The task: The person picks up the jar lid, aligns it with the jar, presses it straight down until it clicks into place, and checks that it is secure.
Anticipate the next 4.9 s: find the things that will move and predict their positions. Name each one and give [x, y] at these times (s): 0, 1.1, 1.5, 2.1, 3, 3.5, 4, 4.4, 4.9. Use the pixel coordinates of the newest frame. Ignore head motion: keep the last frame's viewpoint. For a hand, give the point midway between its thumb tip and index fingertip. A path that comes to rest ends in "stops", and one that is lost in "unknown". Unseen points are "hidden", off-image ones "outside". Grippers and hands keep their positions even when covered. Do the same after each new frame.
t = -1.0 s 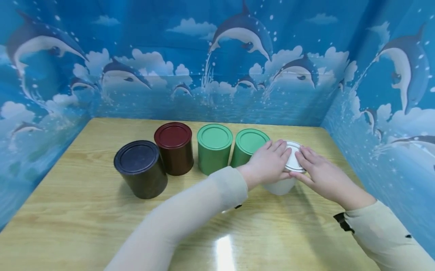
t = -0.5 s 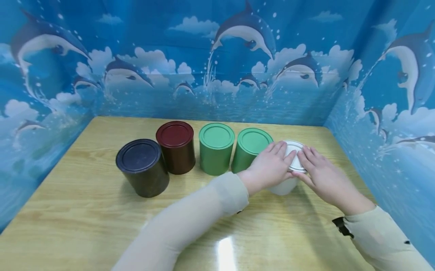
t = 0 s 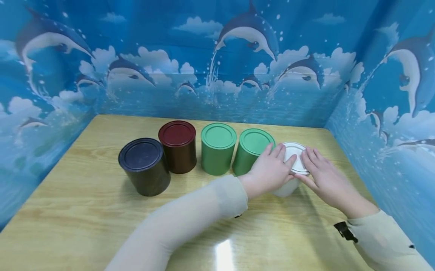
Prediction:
right hand: [299, 164] [301, 169] [298, 169] [298, 168] [299, 165] [300, 177] [302, 173] [299, 167] [294, 164]

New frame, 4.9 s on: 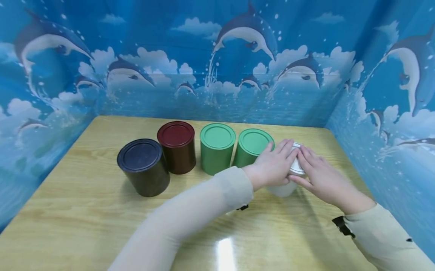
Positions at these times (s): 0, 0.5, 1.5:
left hand: [296, 163] [295, 165] [299, 173]
right hand: [293, 164] [293, 164] [298, 172]

